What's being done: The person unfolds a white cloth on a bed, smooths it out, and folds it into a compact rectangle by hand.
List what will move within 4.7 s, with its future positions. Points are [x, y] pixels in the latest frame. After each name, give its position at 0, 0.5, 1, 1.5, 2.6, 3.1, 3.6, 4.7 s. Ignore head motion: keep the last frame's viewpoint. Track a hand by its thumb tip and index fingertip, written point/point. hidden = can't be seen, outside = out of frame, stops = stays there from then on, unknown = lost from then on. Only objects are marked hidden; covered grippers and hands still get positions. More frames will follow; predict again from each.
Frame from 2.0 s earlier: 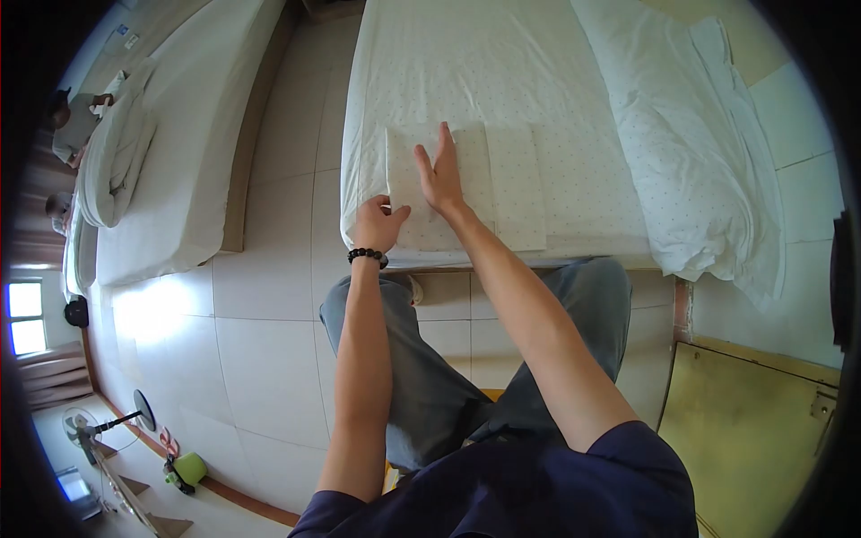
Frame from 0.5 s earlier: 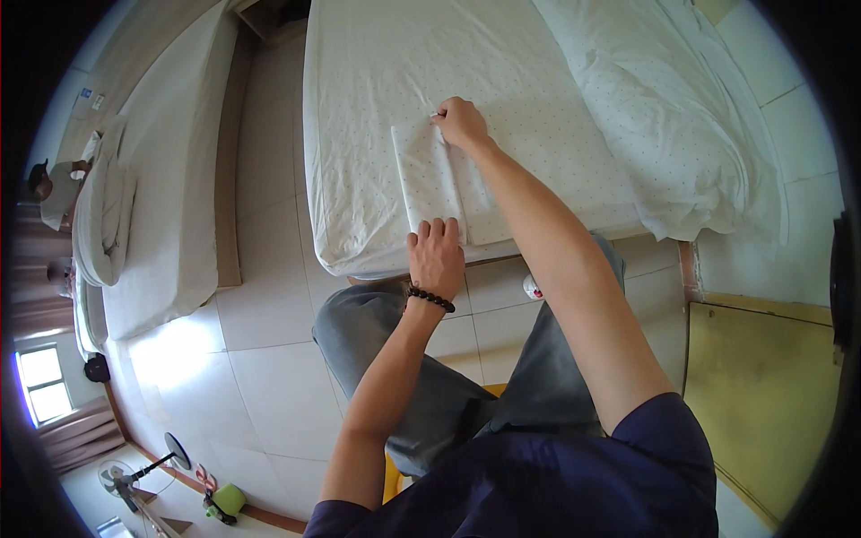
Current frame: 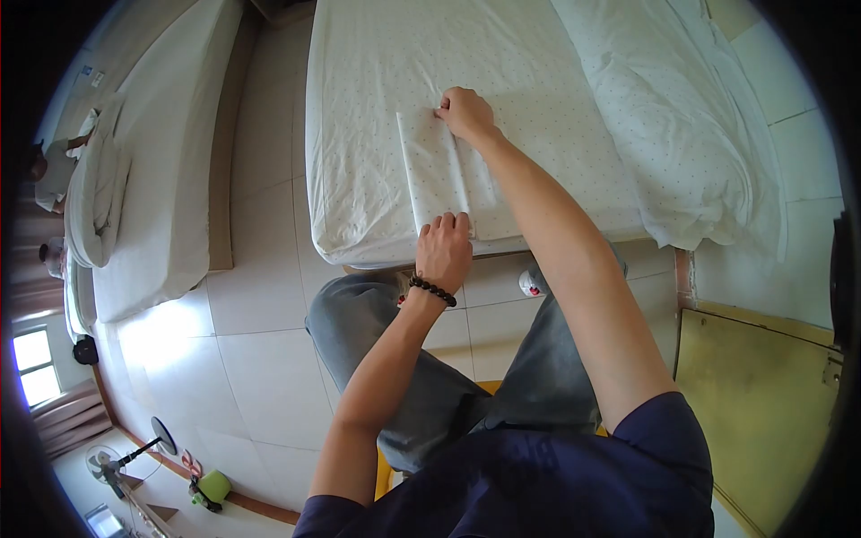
white dotted cloth: [457, 167] [456, 167] [459, 169] [459, 169] [459, 169] [459, 169] [465, 168] [455, 147]
left hand: [459, 237]/[461, 229] [460, 224]/[446, 189] [477, 227]/[448, 190] [451, 174]/[435, 140] [465, 183]/[450, 155] [476, 257]/[479, 222] [467, 189]/[456, 156] [453, 140]/[444, 113]
right hand: [441, 114]/[447, 114] [406, 154]/[402, 123] [432, 147]/[437, 113] [474, 158]/[481, 125] [467, 180]/[469, 148] [494, 225]/[499, 190] [511, 168]/[518, 164] [484, 196]/[485, 153]

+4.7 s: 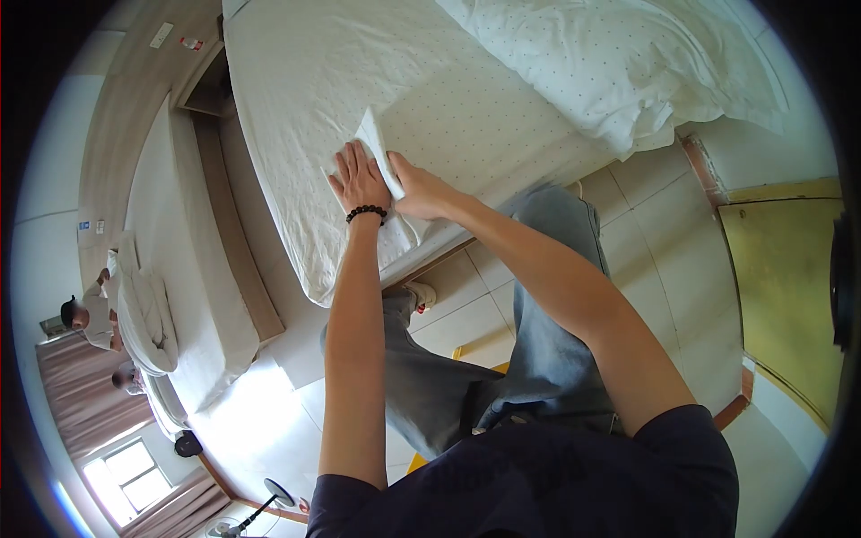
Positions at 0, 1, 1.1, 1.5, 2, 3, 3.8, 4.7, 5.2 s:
white dotted cloth: [383, 164] [365, 196] [361, 195] [372, 202] [361, 209] [364, 205] [356, 209] stops
left hand: [370, 164]/[353, 145] [343, 210]/[349, 219] [346, 214]/[350, 224] [341, 219]/[340, 216] [342, 219]/[336, 208] [323, 185]/[309, 167] [322, 208]/[313, 192] [369, 252]/[352, 229] [363, 244]/[351, 224]
right hand: [405, 204]/[391, 164] [376, 266]/[356, 244] [370, 272]/[357, 259] [377, 218]/[365, 187] [364, 232]/[350, 197] [338, 168]/[345, 140] [351, 186]/[355, 156] [373, 224]/[364, 195] [367, 231]/[360, 202]

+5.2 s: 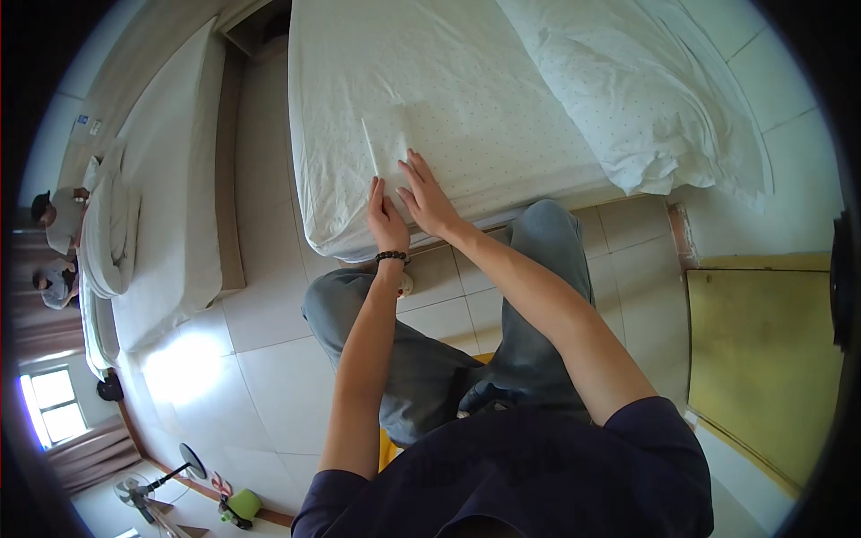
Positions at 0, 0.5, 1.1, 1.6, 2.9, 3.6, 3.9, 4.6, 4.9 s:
white dotted cloth: [393, 164] [393, 164] [393, 164] [393, 164] [403, 164] [409, 151] [424, 148] [427, 163] [427, 163]
left hand: [388, 201]/[382, 178] [372, 160]/[372, 143] [354, 127]/[361, 115] [358, 151]/[367, 137] [399, 196]/[385, 185] [401, 188]/[384, 166] [372, 173]/[365, 161] [415, 162]/[411, 134] [400, 162]/[395, 137]
right hand: [401, 188]/[403, 159] [406, 149]/[414, 132] unknown

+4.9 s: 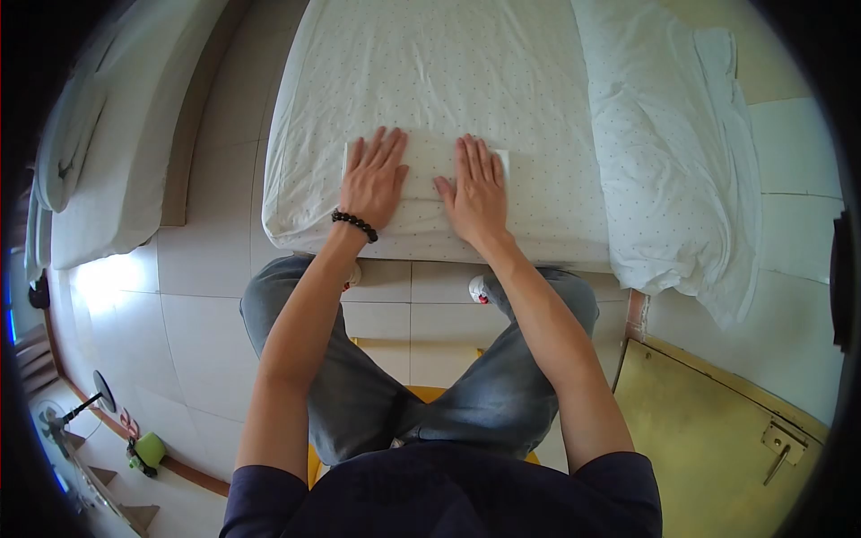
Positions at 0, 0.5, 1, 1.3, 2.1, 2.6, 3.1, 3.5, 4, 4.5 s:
white dotted cloth: [425, 172] [425, 172] [425, 172] [425, 172] [434, 167] [433, 132] [412, 185] [423, 169] [419, 172] [435, 164]
left hand: [405, 169]/[410, 136] [382, 153]/[373, 121] [377, 156]/[370, 135] [378, 162]/[374, 139] [361, 153]/[364, 138] [352, 130]/[361, 114] [374, 113]/[384, 101] [411, 152]/[385, 129] [375, 145]/[360, 111] [425, 197]/[433, 152]
right hand: [438, 181]/[457, 144] [463, 318]/[424, 265] [461, 436]/[445, 439] [473, 441]/[472, 455] [498, 158]/[509, 151] [502, 167]/[498, 142] [430, 260]/[427, 188] [419, 197]/[434, 163] [465, 167]/[469, 148] [446, 191]/[452, 146]

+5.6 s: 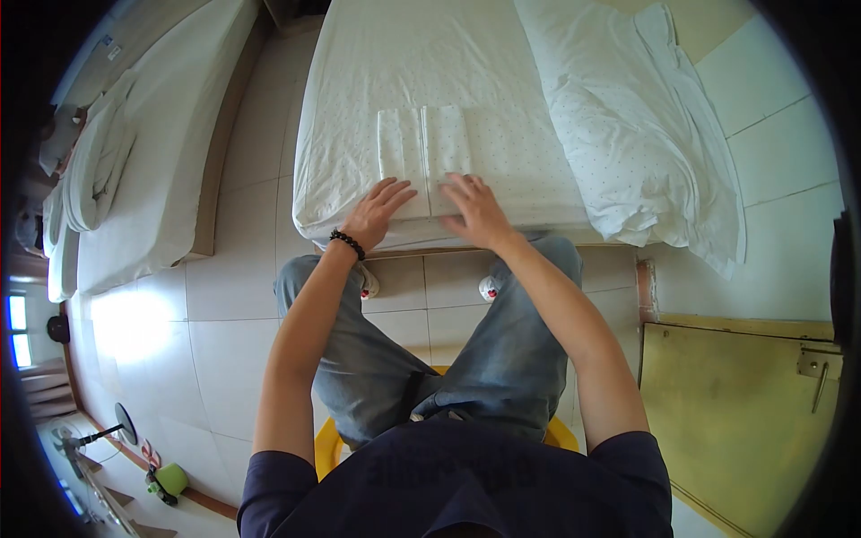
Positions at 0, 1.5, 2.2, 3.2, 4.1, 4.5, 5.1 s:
white dotted cloth: [425, 159] [427, 160] [426, 138] [421, 129] [420, 126] [431, 131] [424, 132]
left hand: [387, 213]/[412, 190] [381, 180]/[402, 156] [381, 158]/[382, 153] [378, 124]/[370, 118] [379, 109]/[379, 101] [398, 120]/[397, 103] [384, 119]/[380, 121]
right hand: [455, 210]/[445, 182] [466, 177]/[451, 155] [468, 147]/[464, 146] [462, 116]/[466, 136] [462, 101]/[466, 109] [430, 113]/[437, 102] [452, 112]/[468, 121]

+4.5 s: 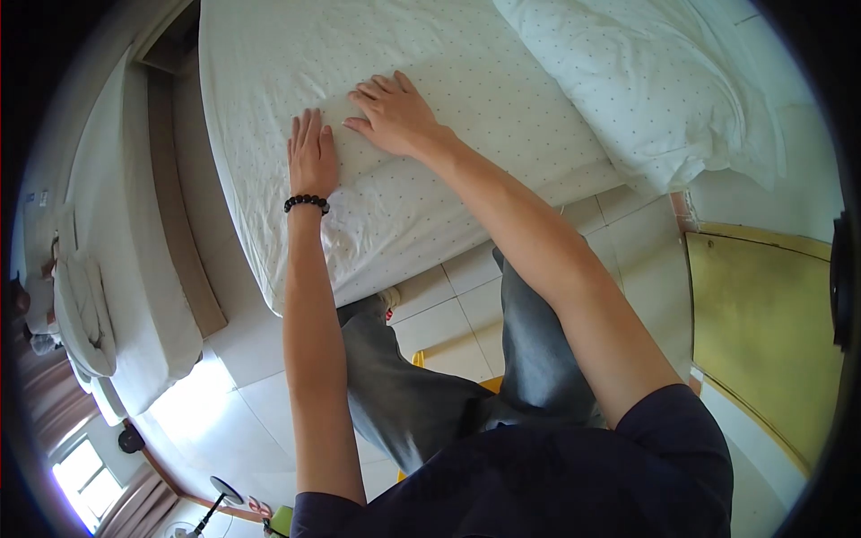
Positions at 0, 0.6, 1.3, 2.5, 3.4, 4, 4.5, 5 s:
white dotted cloth: [370, 132] [362, 137] [367, 191] [369, 187] [379, 179] stops
left hand: [325, 133]/[312, 113] [302, 150]/[303, 149] [326, 240]/[320, 223] [358, 242]/[358, 231] [378, 228]/[378, 218] [384, 234]/[374, 216] [428, 203]/[404, 147] unknown
right hand: [358, 110]/[360, 89] [386, 96]/[414, 93] [438, 185]/[420, 172] [435, 185]/[438, 164] [435, 182]/[448, 186] [433, 176]/[449, 184] [417, 144]/[435, 160] [409, 127]/[428, 138]

